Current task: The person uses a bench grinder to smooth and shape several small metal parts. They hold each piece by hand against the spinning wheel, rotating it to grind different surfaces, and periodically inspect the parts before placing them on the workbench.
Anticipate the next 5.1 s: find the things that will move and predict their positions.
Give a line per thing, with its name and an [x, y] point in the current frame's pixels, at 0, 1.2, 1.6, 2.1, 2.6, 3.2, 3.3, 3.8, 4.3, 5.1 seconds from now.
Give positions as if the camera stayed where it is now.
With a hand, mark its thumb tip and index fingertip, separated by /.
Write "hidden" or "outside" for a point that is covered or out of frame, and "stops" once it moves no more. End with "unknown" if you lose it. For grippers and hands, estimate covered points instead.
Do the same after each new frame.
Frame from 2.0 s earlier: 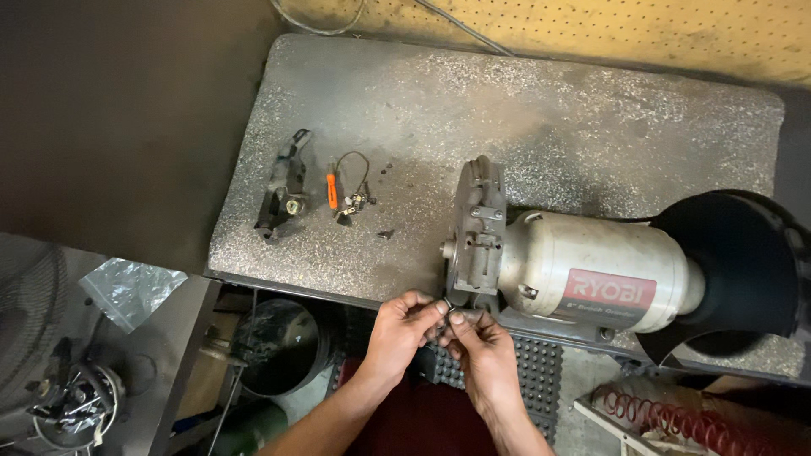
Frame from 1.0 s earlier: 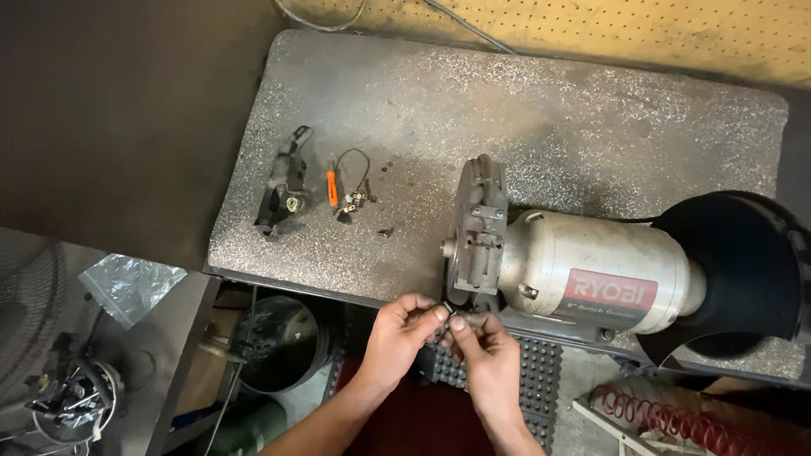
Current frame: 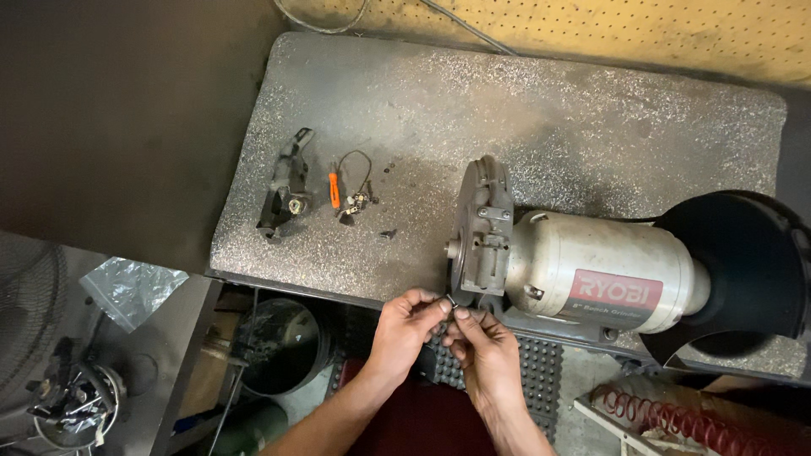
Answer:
left hand: [449, 304]/[446, 309] [453, 308]/[451, 311] [450, 306]/[448, 309] [450, 316]/[449, 316] [448, 313]/[446, 315] [449, 305]/[447, 308] [449, 305]/[447, 310] [451, 316]/[451, 315] [443, 322]/[441, 317] [446, 303]/[446, 309]
right hand: [457, 313]/[455, 316] [462, 315]/[460, 316] [461, 315]/[460, 316] [459, 328]/[462, 326] [459, 321]/[458, 326] [462, 313]/[459, 315] [462, 314]/[458, 316] [462, 321]/[465, 322] [454, 332]/[455, 327] [456, 313]/[454, 319]

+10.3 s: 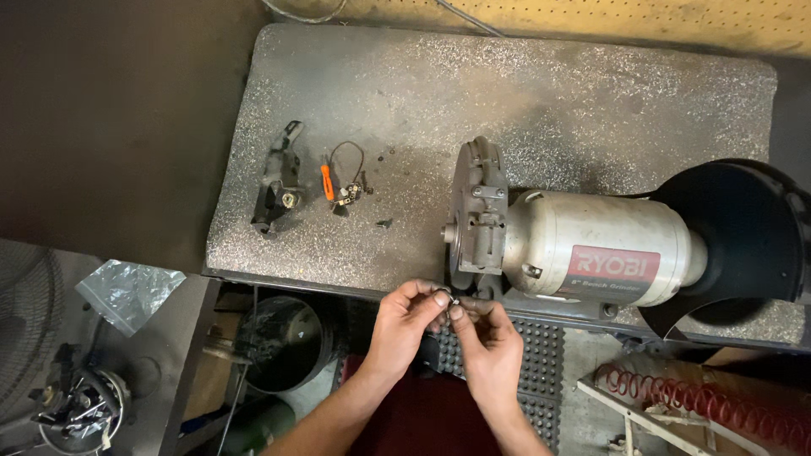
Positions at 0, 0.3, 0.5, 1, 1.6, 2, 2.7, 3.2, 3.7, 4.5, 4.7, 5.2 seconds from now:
left hand: [446, 298]/[444, 298] [445, 297]/[446, 297] [447, 295]/[446, 298] [451, 290]/[449, 295] [450, 300]/[450, 302] [445, 307]/[443, 304] [448, 305]/[447, 299] [449, 293]/[449, 296] [449, 289]/[447, 294] [444, 310]/[446, 311] [442, 315]/[446, 315] [442, 317]/[445, 326]

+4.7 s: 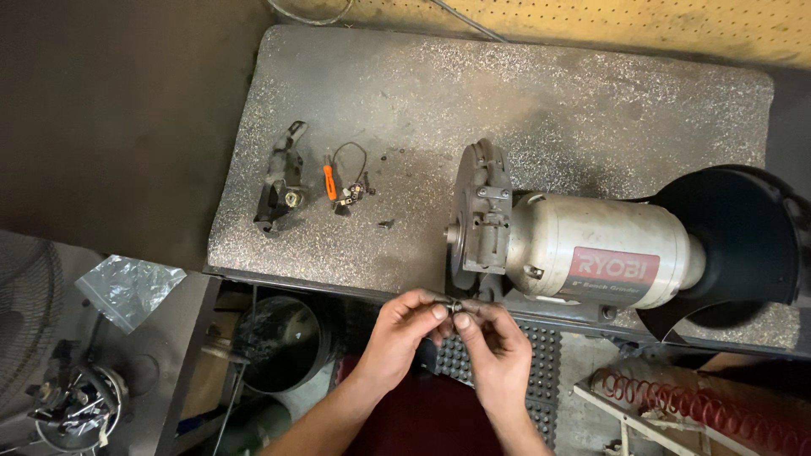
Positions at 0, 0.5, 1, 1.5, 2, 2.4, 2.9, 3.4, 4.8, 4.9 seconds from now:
right hand: [461, 321]/[462, 310] [454, 325]/[456, 314] [455, 328]/[451, 319] [458, 310]/[454, 317] [456, 307]/[451, 314] [462, 300]/[455, 307] stops

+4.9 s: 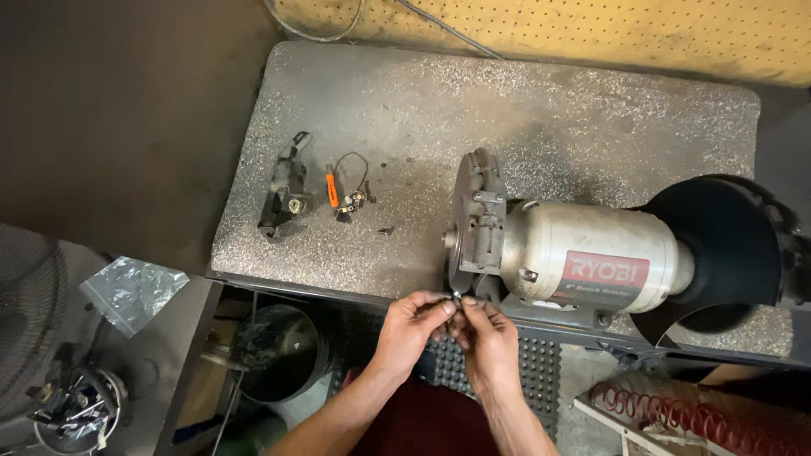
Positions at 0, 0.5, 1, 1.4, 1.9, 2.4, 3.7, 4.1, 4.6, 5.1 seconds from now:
small steel bolt: [456, 298] [462, 300] [462, 299] [462, 300] [448, 295] [449, 298] [440, 357] [404, 339] [200, 360] hidden
left hand: [452, 307]/[453, 306] [456, 310]/[454, 305] [456, 309]/[453, 307] [455, 308]/[453, 306] [443, 307]/[443, 307] [439, 310]/[440, 314] [432, 311]/[434, 319] [391, 313]/[393, 323] [194, 358]/[204, 359] [32, 450]/[30, 453]
right hand: [465, 301]/[462, 311] [469, 302]/[465, 311] [469, 302]/[463, 316] [469, 306]/[465, 315] [454, 304]/[450, 309] [457, 301]/[450, 310] [447, 355]/[434, 363] [401, 340]/[400, 333] [199, 364]/[210, 366] [80, 427]/[84, 403]

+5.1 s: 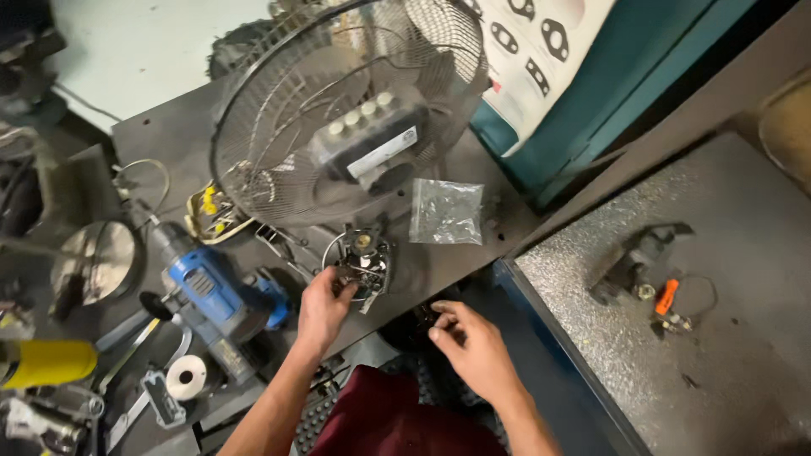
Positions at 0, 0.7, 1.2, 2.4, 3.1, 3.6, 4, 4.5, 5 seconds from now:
small brass-colored metal part: [675, 320] [675, 320] [681, 321] [652, 390] [643, 390] outside outside outside outside
left hand: [355, 285]/[350, 283] [504, 324]/[509, 316] [529, 353]/[532, 348] [676, 402]/[662, 403] [679, 411]/[678, 406] outside outside outside outside
right hand: [434, 331]/[432, 307] [679, 341]/[684, 342] [691, 334]/[700, 336] [714, 427]/[722, 408] [685, 412]/[682, 410] outside outside outside outside

